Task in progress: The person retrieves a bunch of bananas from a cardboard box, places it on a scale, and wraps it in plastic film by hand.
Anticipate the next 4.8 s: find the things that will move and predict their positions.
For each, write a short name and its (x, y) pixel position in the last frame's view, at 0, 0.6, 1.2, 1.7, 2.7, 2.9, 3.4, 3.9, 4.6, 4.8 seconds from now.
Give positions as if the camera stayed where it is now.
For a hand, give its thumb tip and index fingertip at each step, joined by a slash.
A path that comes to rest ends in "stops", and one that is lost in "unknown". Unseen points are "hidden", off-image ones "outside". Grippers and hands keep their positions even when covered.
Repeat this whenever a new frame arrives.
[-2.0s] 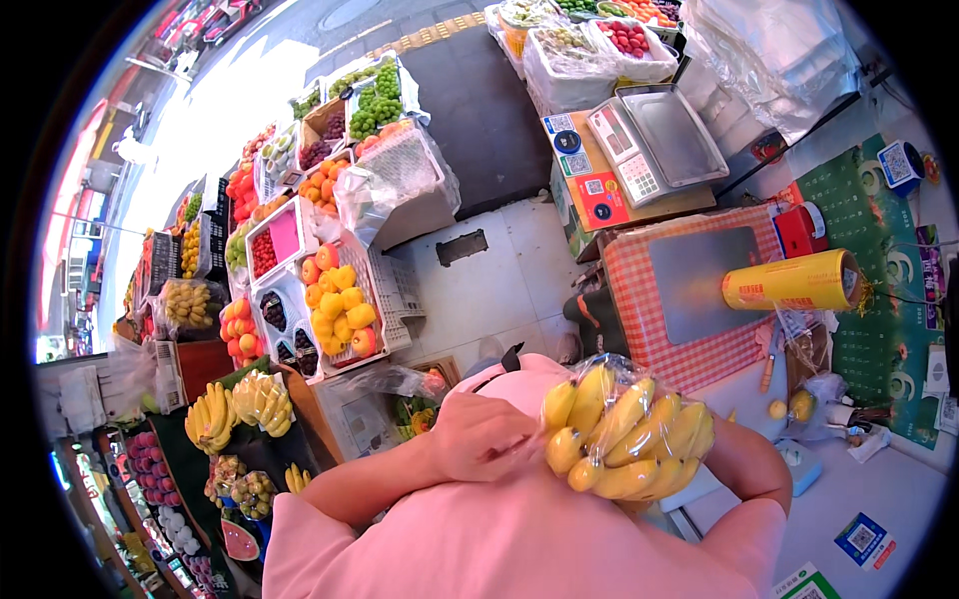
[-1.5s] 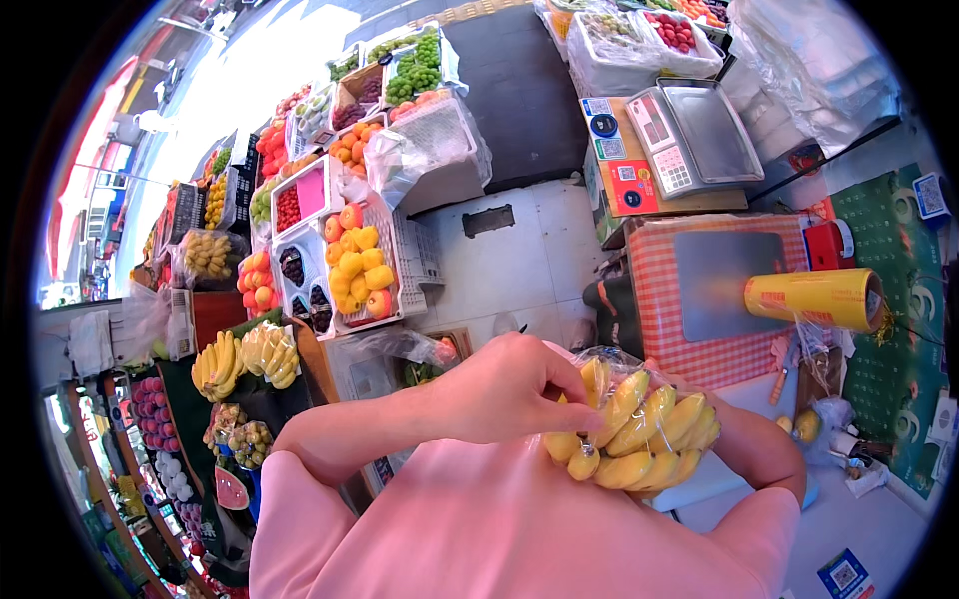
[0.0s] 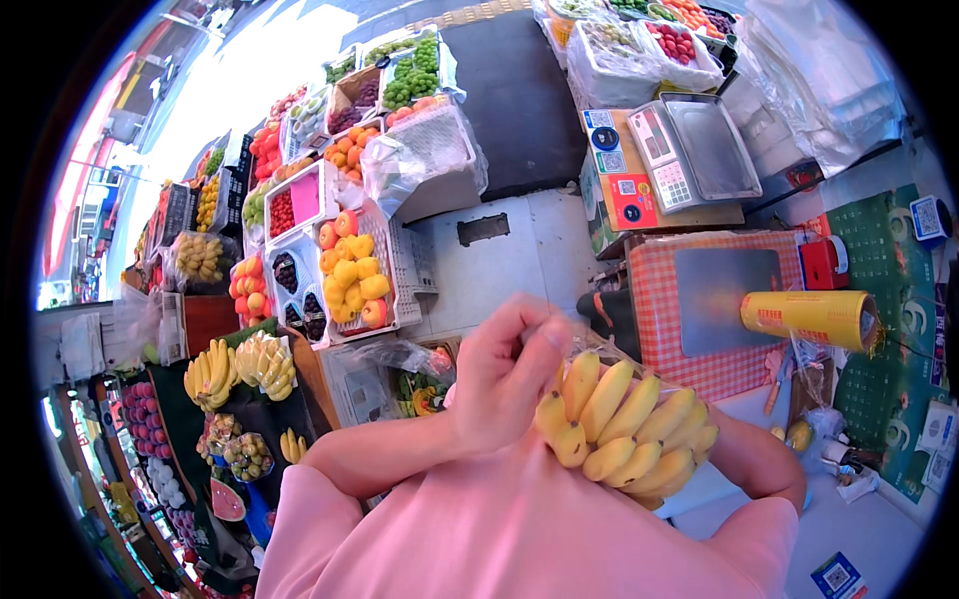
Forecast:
large bunch of yellow bananas: (629, 428) (598, 437) (605, 433) (602, 404) (571, 425) (591, 416) (611, 436) (549, 371) (622, 443) (615, 454)
sheet of clear plastic film: (607, 382) (587, 404) (604, 396) (602, 361) (591, 375) (595, 374) (616, 408) (551, 363) (629, 420) (628, 426)
left hand: (555, 336)/(557, 349) (568, 348)/(569, 359) (579, 338)/(590, 344) (550, 324)/(564, 325) (565, 357)/(581, 346) (534, 320)/(554, 316) (590, 377)/(606, 322) (521, 306)/(555, 304) (585, 330)/(605, 344) (621, 355)/(619, 362)
right hand: (581, 382)/(609, 397) (603, 399)/(599, 426) (582, 371)/(599, 363) (569, 346)/(594, 333) (552, 368)/(549, 359) (582, 371)/(565, 370) (612, 375)/(576, 394) (540, 406)/(535, 379) (682, 508)/(651, 354) (678, 525)/(626, 364)

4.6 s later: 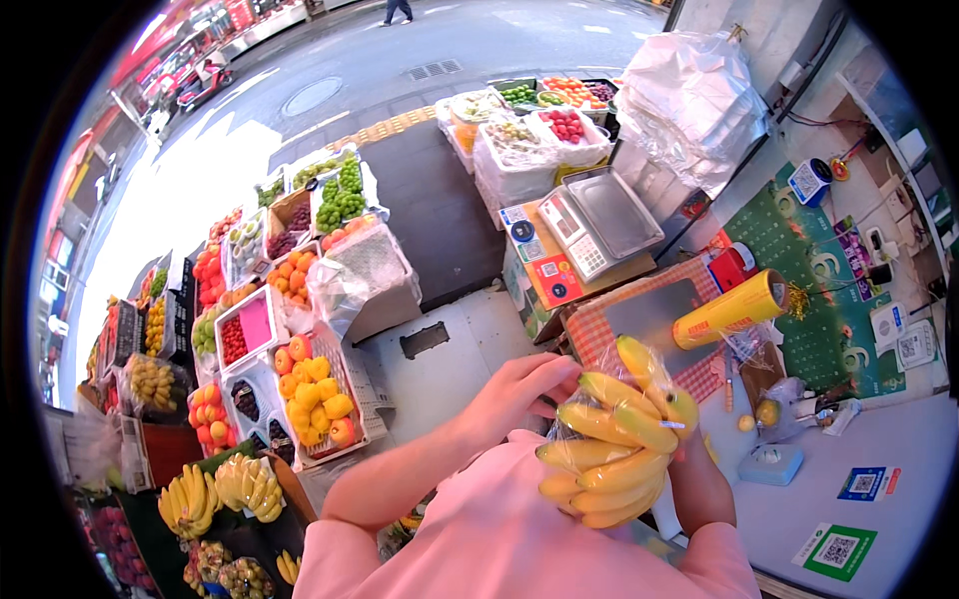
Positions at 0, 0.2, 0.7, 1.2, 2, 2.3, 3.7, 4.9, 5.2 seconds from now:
large bunch of yellow bananas: (619, 440) (617, 448) (614, 451) (606, 456) (602, 441) (596, 443) (577, 456) (558, 460) (540, 448)
sheet of clear plastic film: (617, 419) (619, 422) (619, 432) (613, 433) (621, 394) (609, 396) (576, 431) (537, 443) (528, 442)
left hand: (565, 362)/(580, 375) (596, 370)/(595, 380) (585, 372)/(584, 370) (630, 381)/(611, 399) (638, 296)/(625, 297) (612, 291)/(604, 287) (567, 358)/(573, 364) (541, 383)/(534, 405) (536, 373)/(535, 402)
right hand: (687, 466)/(615, 370) (691, 478)/(600, 382) (699, 469)/(587, 380) (690, 460)/(580, 378) (704, 462)/(587, 382) (705, 466)/(597, 379) (621, 458)/(580, 398) (557, 438)/(539, 419) (508, 386)/(492, 403)

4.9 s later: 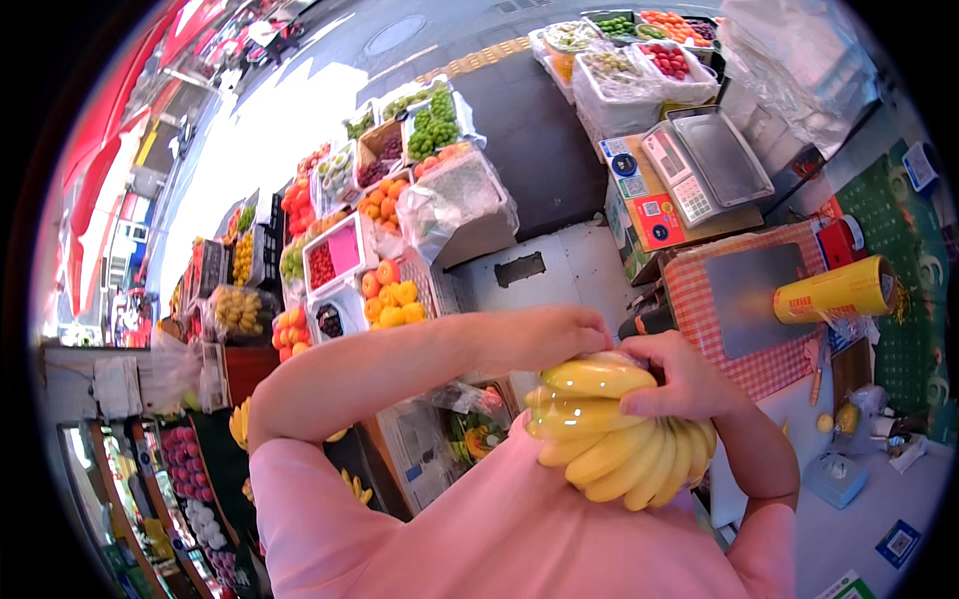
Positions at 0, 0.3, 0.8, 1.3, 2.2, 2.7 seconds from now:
large bunch of yellow bananas: (617, 431) (605, 410) (572, 412) (528, 428) (403, 474) (380, 452)
sheet of clear plastic film: (599, 407) (593, 401) (571, 408) (529, 424) (402, 472) (380, 450)
left hand: (616, 339)/(606, 362) (613, 326)/(612, 357) (510, 383)/(552, 373) (477, 437)/(506, 423) (375, 504)/(382, 501) (360, 495)/(365, 491)
right hand: (619, 409)/(608, 380) (581, 336)/(565, 350) (582, 362)/(591, 385) (492, 357)/(504, 387) (383, 453)/(377, 464) (364, 431)/(361, 441)

